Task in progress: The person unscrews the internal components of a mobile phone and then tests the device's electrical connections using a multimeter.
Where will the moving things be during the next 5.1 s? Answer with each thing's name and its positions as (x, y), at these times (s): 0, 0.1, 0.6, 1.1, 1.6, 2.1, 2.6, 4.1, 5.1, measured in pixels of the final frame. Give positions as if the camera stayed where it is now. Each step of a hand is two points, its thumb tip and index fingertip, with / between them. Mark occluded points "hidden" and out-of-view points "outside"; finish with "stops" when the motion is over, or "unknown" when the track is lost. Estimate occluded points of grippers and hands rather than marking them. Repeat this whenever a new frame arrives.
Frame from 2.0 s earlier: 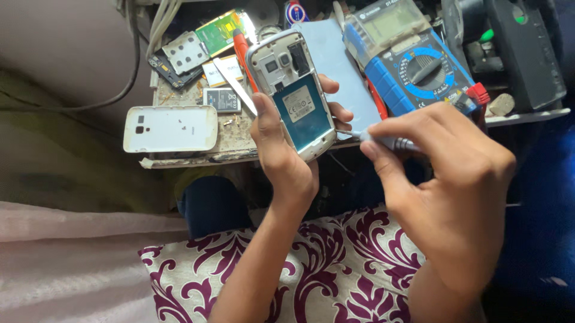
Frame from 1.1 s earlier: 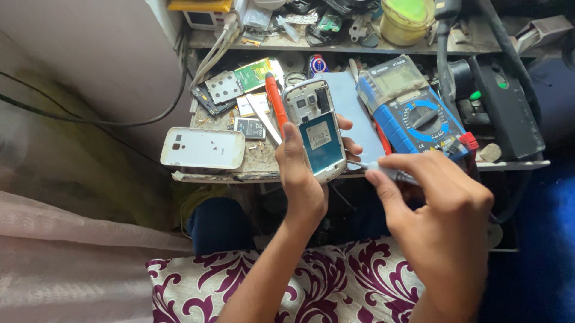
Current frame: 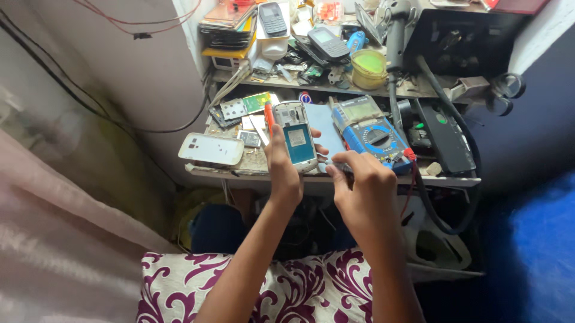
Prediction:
grey screwdriver: (340, 165) (340, 166) (345, 163) (338, 162) (331, 158) (327, 154) (328, 156) stops
right hand: (329, 167)/(335, 159) (332, 171)/(333, 161) (329, 162)/(339, 156) (326, 164)/(333, 158) (322, 161)/(325, 148) (321, 158)/(324, 142) (322, 161)/(328, 145) (326, 166)/(331, 128) (333, 167)/(331, 125)

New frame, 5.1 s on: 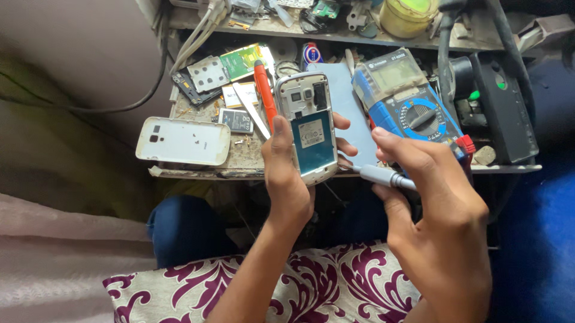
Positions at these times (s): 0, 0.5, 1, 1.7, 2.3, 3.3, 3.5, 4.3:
right hand: (382, 182)/(389, 126) (370, 189)/(386, 130) (383, 188)/(384, 128) (383, 186)/(386, 125) (372, 179)/(383, 121) (366, 178)/(382, 125) (367, 188)/(379, 126) (366, 190)/(369, 135)

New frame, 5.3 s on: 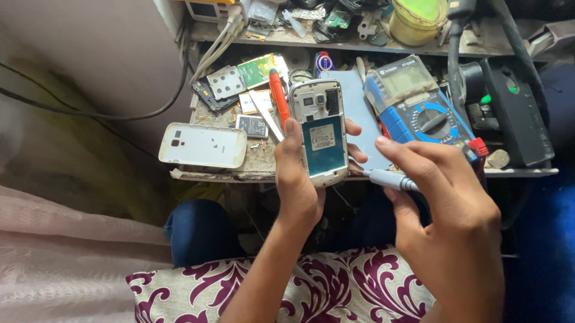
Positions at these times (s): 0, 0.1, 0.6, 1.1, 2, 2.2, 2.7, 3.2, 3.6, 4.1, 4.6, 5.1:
white phone with open back: (320, 134) (321, 133) (321, 137) (326, 137) (315, 139) (320, 140) (324, 138) (331, 130) (331, 127) (326, 127) stops
grey screwdriver: (389, 179) (391, 178) (386, 188) (391, 188) (378, 184) (386, 187) (399, 182) (402, 172) (408, 167) (406, 169) (389, 171) (389, 172)
left hand: (285, 121)/(339, 116) (286, 122)/(340, 117) (288, 123)/(338, 131) (292, 122)/(342, 115) (282, 127)/(332, 125) (287, 125)/(340, 128) (291, 124)/(342, 121) (295, 117)/(347, 112) (297, 114)/(342, 103) (292, 115)/(341, 109) (290, 114)/(344, 112) (292, 113)/(346, 112)
right hand: (378, 188)/(385, 136) (373, 190)/(390, 133) (369, 193)/(387, 157) (380, 200)/(383, 164) (372, 196)/(370, 155) (365, 187)/(378, 154) (380, 177)/(392, 151) (381, 170)/(402, 134) (387, 171)/(411, 134) (387, 169)/(400, 137) (386, 180)/(389, 132) (379, 182)/(382, 133)

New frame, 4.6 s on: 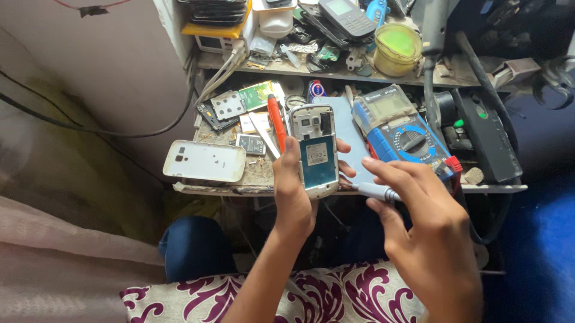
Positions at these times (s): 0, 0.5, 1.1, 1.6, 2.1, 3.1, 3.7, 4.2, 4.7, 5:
right hand: (373, 199)/(374, 155) (367, 201)/(368, 156) (360, 202)/(370, 159) (356, 198)/(366, 162) (362, 197)/(375, 159) (363, 191)/(364, 169) (367, 192)/(357, 177) (355, 197)/(347, 184) (365, 190)/(361, 164) (363, 194)/(361, 163)

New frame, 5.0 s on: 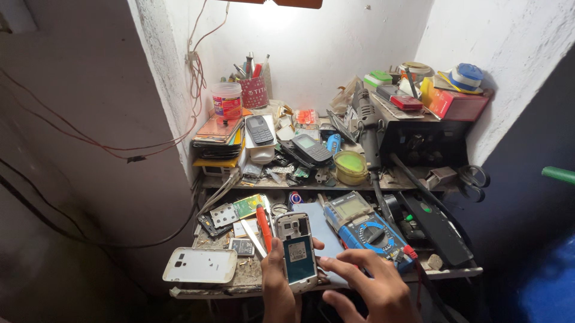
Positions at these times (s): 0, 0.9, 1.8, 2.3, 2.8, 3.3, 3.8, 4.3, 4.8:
white phone with open back: (296, 251) (297, 251) (296, 252) (295, 252) (297, 252) (297, 254) (288, 253) (285, 253) (284, 250)
left hand: (271, 240)/(308, 240) (271, 239)/(310, 242) (270, 240)/(307, 239) (270, 239)/(306, 237) (271, 239)/(305, 235) (272, 242)/(303, 237) (263, 242)/(297, 238) stops
right hand: (334, 291)/(327, 262) (336, 288)/(323, 267) (333, 291)/(323, 266) (332, 293)/(320, 272) (335, 292)/(330, 264) (328, 296)/(323, 272) (329, 287)/(325, 264) (327, 291)/(320, 270) (329, 293)/(318, 272)

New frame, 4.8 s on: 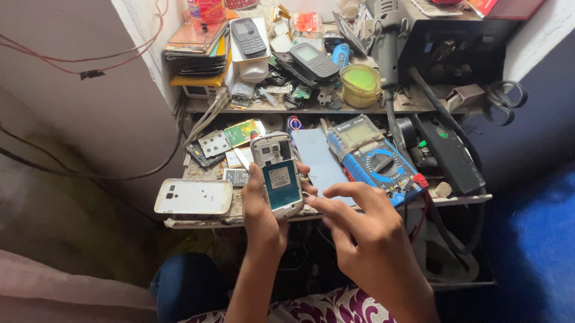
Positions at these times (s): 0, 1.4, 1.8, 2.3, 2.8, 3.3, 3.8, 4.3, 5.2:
right hand: (326, 220)/(315, 200) (323, 219)/(312, 201) (325, 223)/(309, 204) (325, 224)/(309, 207) (318, 230)/(304, 213) (323, 223)/(308, 205) (321, 221)/(308, 204) (314, 226)/(312, 200) (320, 218)/(323, 186)

